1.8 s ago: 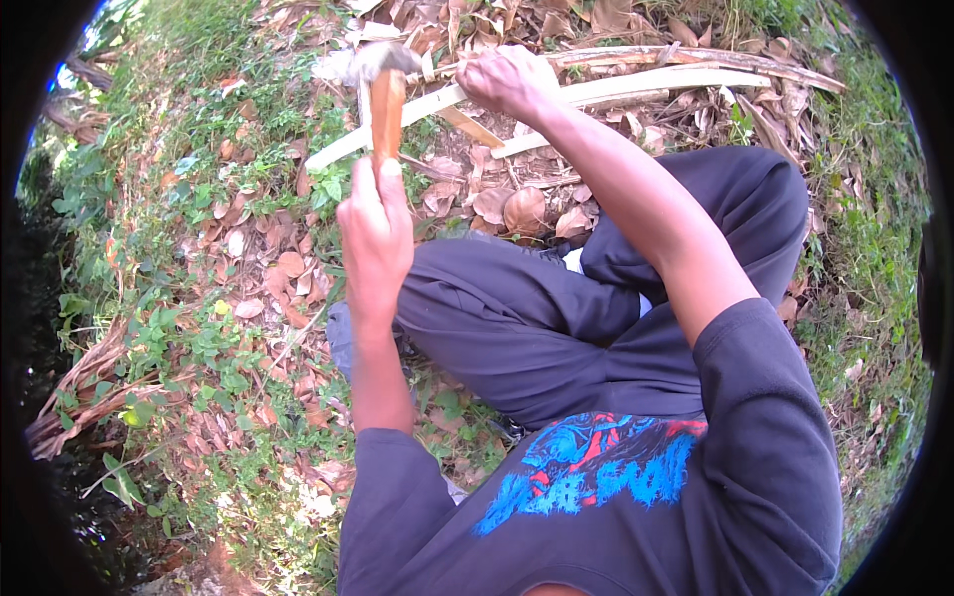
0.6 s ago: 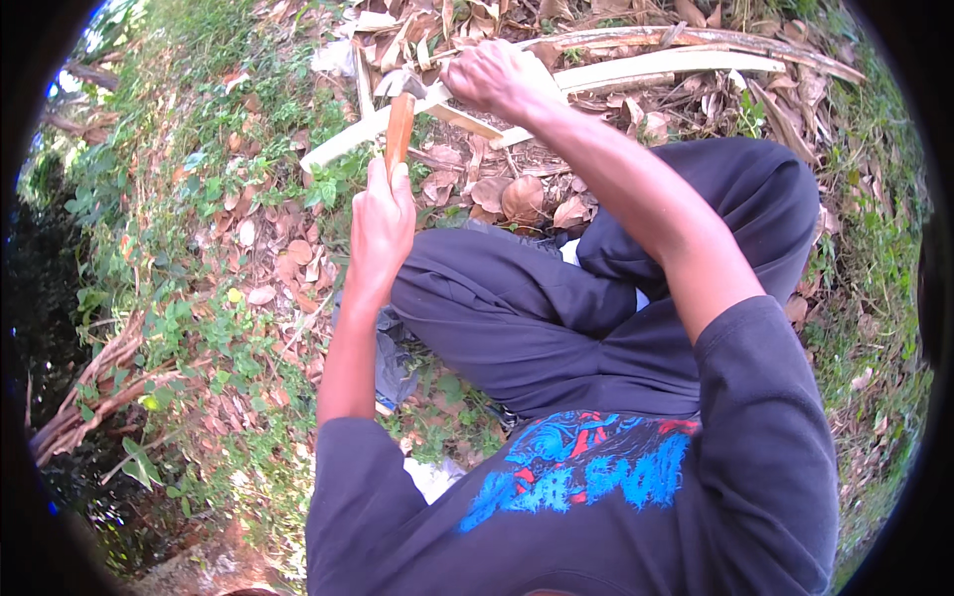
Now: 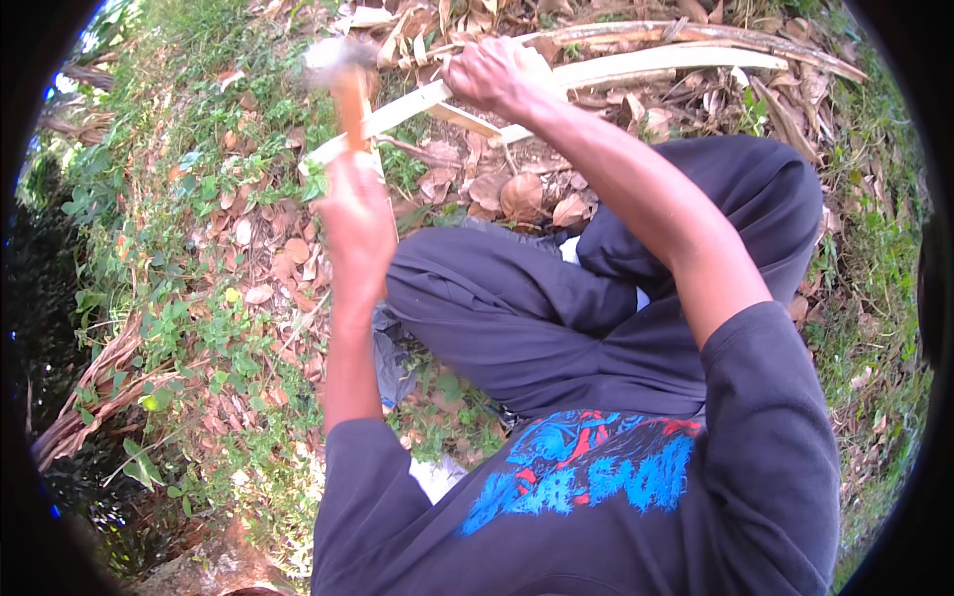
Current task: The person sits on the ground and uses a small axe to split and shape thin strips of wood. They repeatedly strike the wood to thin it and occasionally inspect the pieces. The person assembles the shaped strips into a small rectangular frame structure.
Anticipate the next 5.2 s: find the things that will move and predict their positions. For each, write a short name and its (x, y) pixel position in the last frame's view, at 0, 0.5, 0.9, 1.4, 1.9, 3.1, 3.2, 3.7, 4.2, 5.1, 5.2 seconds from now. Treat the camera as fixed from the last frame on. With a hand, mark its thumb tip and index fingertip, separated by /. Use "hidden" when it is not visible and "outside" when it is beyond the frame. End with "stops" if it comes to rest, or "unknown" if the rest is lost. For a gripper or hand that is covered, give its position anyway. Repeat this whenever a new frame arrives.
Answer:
claw hammer with wooden handle: (355, 122) (359, 125) (318, 123) (384, 167) (367, 179) (349, 139) (388, 160) (317, 114) (384, 182) (309, 160) (389, 182)
rectangular frame of wood strips: (462, 113) (464, 112) (462, 115) (456, 116) (454, 122) (463, 121) (458, 120) (470, 111) (450, 133) (462, 123) (454, 133)
left hand: (366, 157)/(369, 170) (367, 159)/(372, 174) (336, 160)/(348, 167) (387, 190)/(382, 201) (376, 208)/(382, 216) (364, 168)/(370, 178) (392, 183)/(388, 195) (330, 150)/(348, 169) (395, 203)/(395, 215) (335, 180)/(348, 183) (392, 203)/(395, 213)
right hand: (457, 62)/(486, 83) (460, 62)/(487, 83) (460, 72)/(479, 80) (448, 71)/(476, 81) (453, 80)/(473, 91) (466, 74)/(484, 89) (460, 72)/(479, 88) (471, 58)/(486, 76) (461, 83)/(480, 100) (464, 69)/(484, 81) (465, 87)/(485, 103)

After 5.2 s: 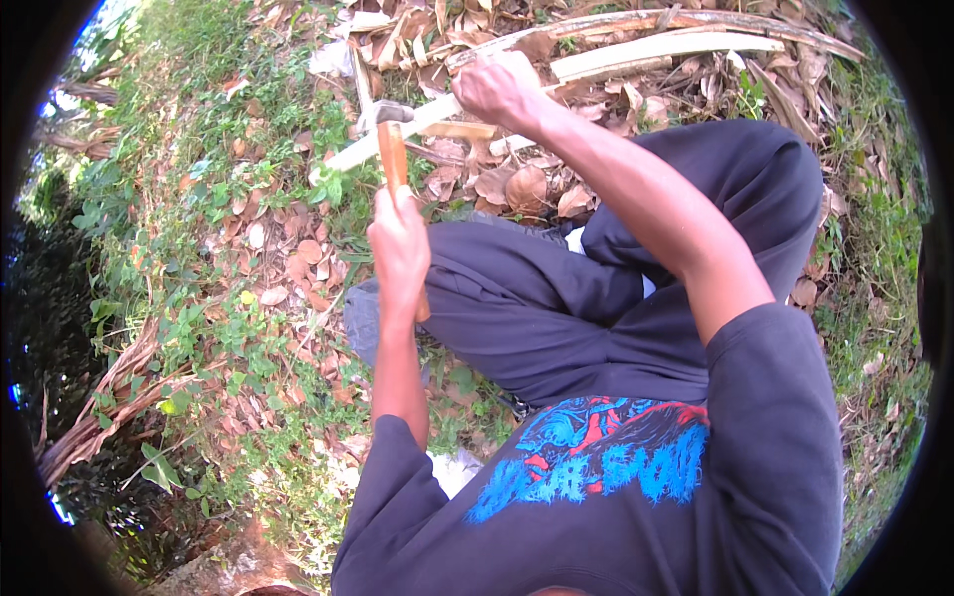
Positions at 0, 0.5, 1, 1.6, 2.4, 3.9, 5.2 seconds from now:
claw hammer with wooden handle: (396, 176) (321, 204) (363, 258) (392, 206) (456, 107) stops
rectangular frame of wood strips: (459, 127) (461, 125) (466, 89) (556, 9) (537, 139) (553, 166) (490, 138)
left hand: (399, 196)/(403, 205) (334, 227)/(354, 216) (369, 260)/(379, 268) (456, 152)/(428, 104) (504, 212)/(484, 172) (487, 183)/(478, 172) (465, 163)/(465, 164)
right hand: (468, 81)/(489, 96) (471, 78)/(486, 84) (496, 33)/(520, 44) (680, 37)/(686, 84) (686, 121)/(684, 115) (539, 157)/(544, 146) (486, 120)/(476, 99)

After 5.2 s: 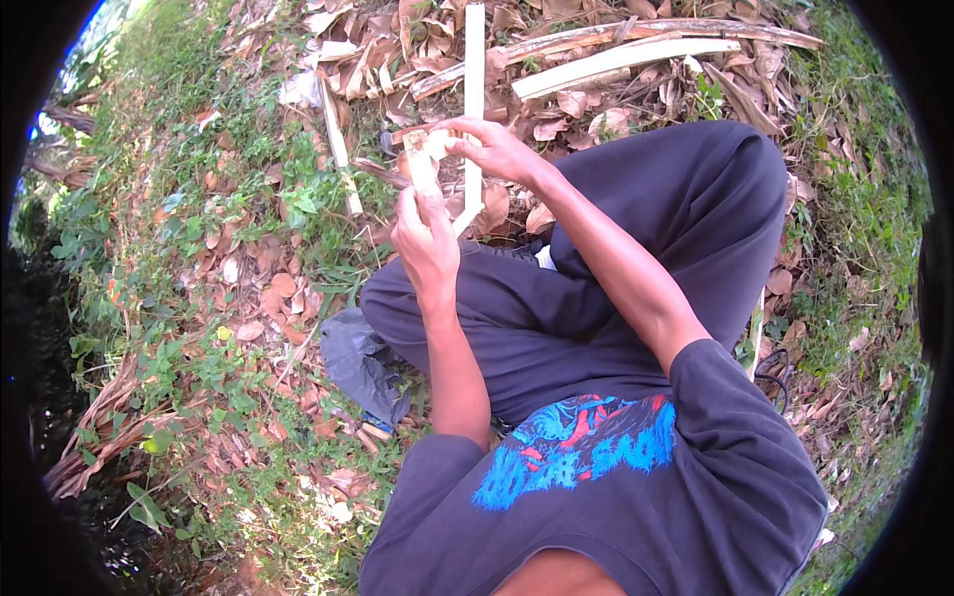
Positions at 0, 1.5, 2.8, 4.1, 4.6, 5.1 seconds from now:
claw hammer with wooden handle: (405, 137) (405, 137) (356, 191) (388, 174) (396, 172) (359, 202)
rectangular frame of wood strips: (452, 164) (514, 82) (464, 145) (462, 146) (460, 142) (467, 134)
left hand: (429, 190)/(429, 191) (450, 114)/(463, 130) (361, 238)/(350, 225) (393, 218)/(382, 204) (403, 214)/(397, 201) (365, 204)/(377, 209)
right hand: (448, 147)/(437, 128) (558, 59)/(569, 104) (458, 110)/(491, 119) (456, 101)/(512, 124) (460, 104)/(514, 126) (477, 96)/(507, 121)

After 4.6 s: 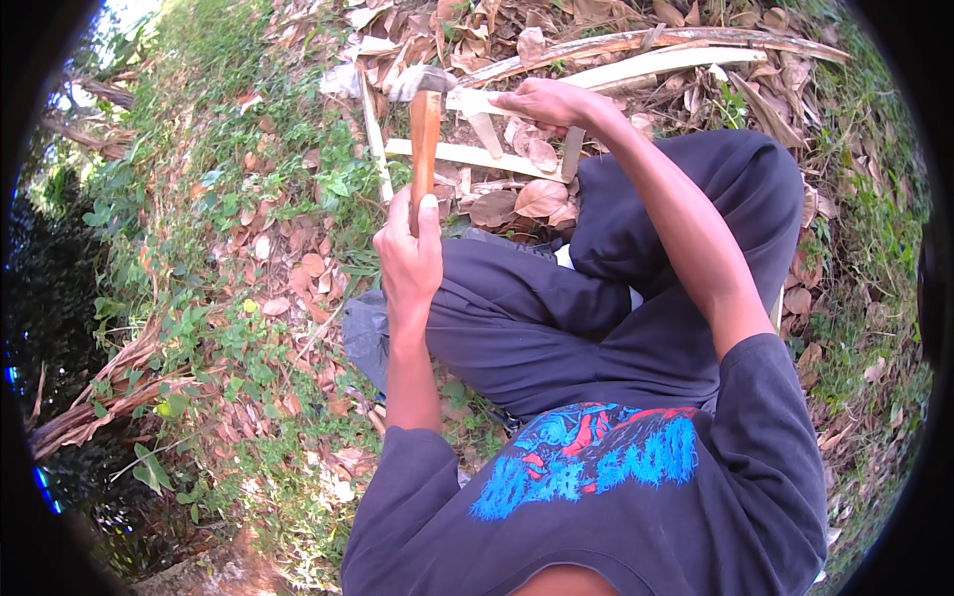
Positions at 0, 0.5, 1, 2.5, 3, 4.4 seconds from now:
claw hammer with wooden handle: (423, 161) (390, 188) (439, 195) (439, 195) (468, 184) (415, 146)
rectangular frame of wood strips: (487, 137) (494, 130) (499, 105) (501, 103) (514, 95) (481, 125)
left hand: (427, 200)/(423, 188) (396, 191)/(407, 196) (459, 152)/(448, 146) (465, 152)/(460, 155) (476, 178)/(461, 185) (411, 160)/(411, 172)
right hand: (489, 101)/(540, 125) (505, 94)/(534, 120) (574, 60)/(597, 88) (537, 58)/(554, 74) (522, 43)/(555, 52) (464, 95)/(498, 96)

